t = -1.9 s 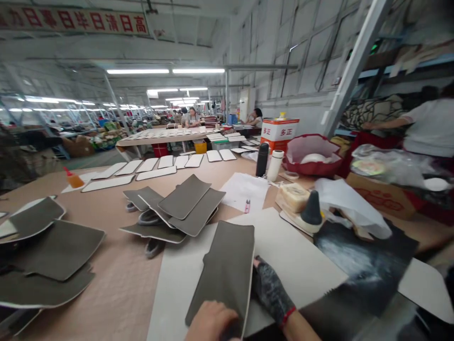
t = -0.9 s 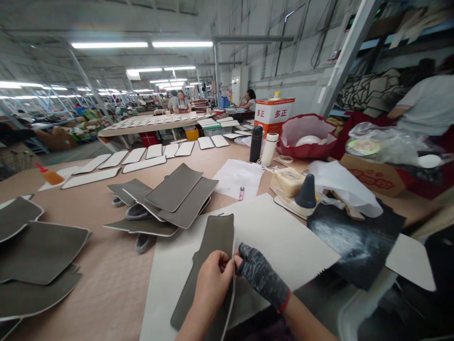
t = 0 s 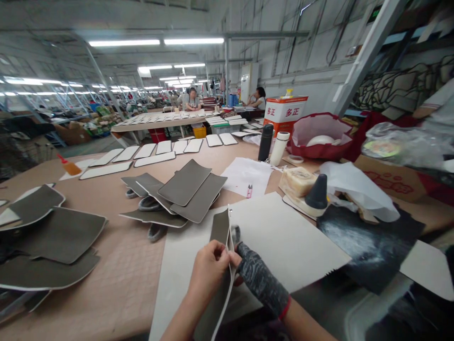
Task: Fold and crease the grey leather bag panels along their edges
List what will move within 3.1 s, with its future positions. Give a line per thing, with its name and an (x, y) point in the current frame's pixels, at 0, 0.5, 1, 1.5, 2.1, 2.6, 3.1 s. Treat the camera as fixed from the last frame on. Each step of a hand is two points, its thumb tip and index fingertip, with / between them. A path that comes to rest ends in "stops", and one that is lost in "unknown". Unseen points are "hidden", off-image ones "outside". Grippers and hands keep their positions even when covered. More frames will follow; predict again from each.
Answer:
grey leather bag panel: (216, 275) (231, 264) (229, 279) (231, 256) (235, 257) (241, 261) (239, 280)
left hand: (226, 253)/(228, 259) (228, 253)/(229, 260) (226, 245)/(223, 250) (225, 240)/(224, 248) (208, 240)/(212, 228) (215, 254)/(222, 252) (227, 254)/(231, 257)
right hand: (229, 253)/(227, 255) (248, 244)/(243, 233) (236, 247)/(232, 225) (257, 250)/(253, 235) (277, 239)/(265, 238) (265, 228)/(264, 227) (259, 238)/(252, 223)

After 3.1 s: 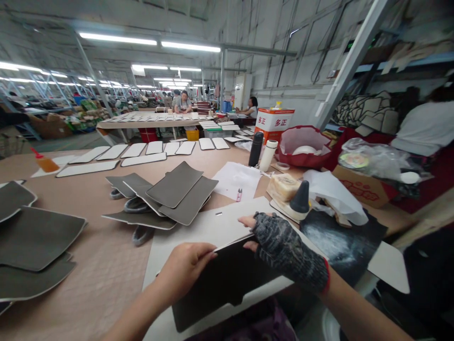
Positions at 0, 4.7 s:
grey leather bag panel: (175, 184) (251, 266)
left hand: (216, 254)/(220, 258) (214, 249)/(217, 248)
right hand: (248, 238)/(241, 224) (272, 270)/(273, 263)

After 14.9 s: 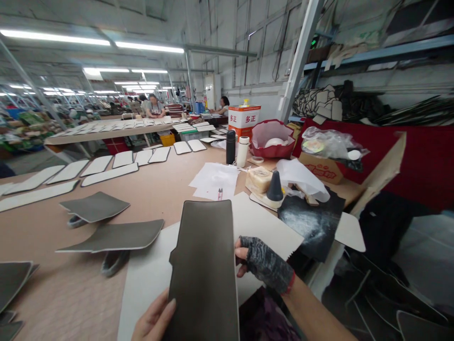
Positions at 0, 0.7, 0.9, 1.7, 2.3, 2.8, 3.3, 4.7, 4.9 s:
grey leather bag panel: (204, 270) (197, 276) (197, 277) (209, 277) (213, 281) (216, 284) (209, 284) hidden hidden
grey leather bag panel: (117, 237) (117, 237) (117, 237) (117, 237) (117, 237) (117, 237) (117, 237) (134, 243) (172, 256)
right hand: (236, 251)/(233, 257) (216, 261)/(217, 270) (216, 262)/(216, 271) (226, 257)/(221, 253) (230, 250)/(234, 265) (229, 244)/(233, 256) (226, 247)/(230, 258) (251, 262)/(251, 264) (235, 248)/(238, 237)

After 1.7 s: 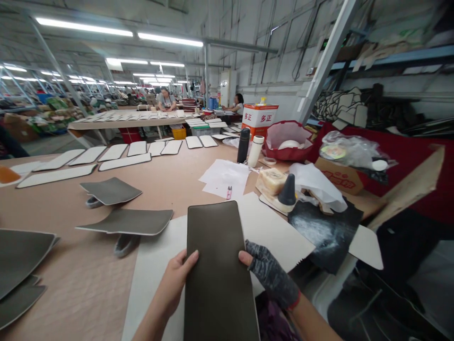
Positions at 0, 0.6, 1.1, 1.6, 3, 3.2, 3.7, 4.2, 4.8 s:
grey leather bag panel: (218, 270) (222, 275) (225, 278) (217, 277) hidden hidden hidden hidden hidden
grey leather bag panel: (129, 222) (129, 222) (129, 222) (129, 222) (147, 228) (187, 245) (220, 255) (222, 255) (213, 264)
left hand: (198, 250)/(203, 247) (208, 270)/(211, 269) (213, 279)/(217, 278) (201, 266)/(204, 268) (159, 233)/(159, 228) (172, 251)/(178, 243) (191, 264)/(197, 252) (189, 278)/(191, 264) (186, 275)/(181, 261)
right hand: (237, 253)/(231, 248) (240, 247)/(242, 262) (240, 241)/(241, 253) (236, 243)/(238, 255) (260, 261)/(260, 264) (246, 246)/(249, 236) (254, 237)/(243, 228) (256, 235)/(250, 243) (241, 247)/(240, 256)

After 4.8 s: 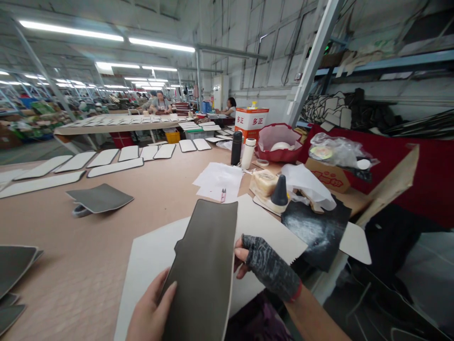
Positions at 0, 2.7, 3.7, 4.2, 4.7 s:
grey leather bag panel: (204, 270) hidden hidden (161, 338) outside
right hand: (234, 251)/(233, 260) outside (213, 302)/(195, 293) unknown

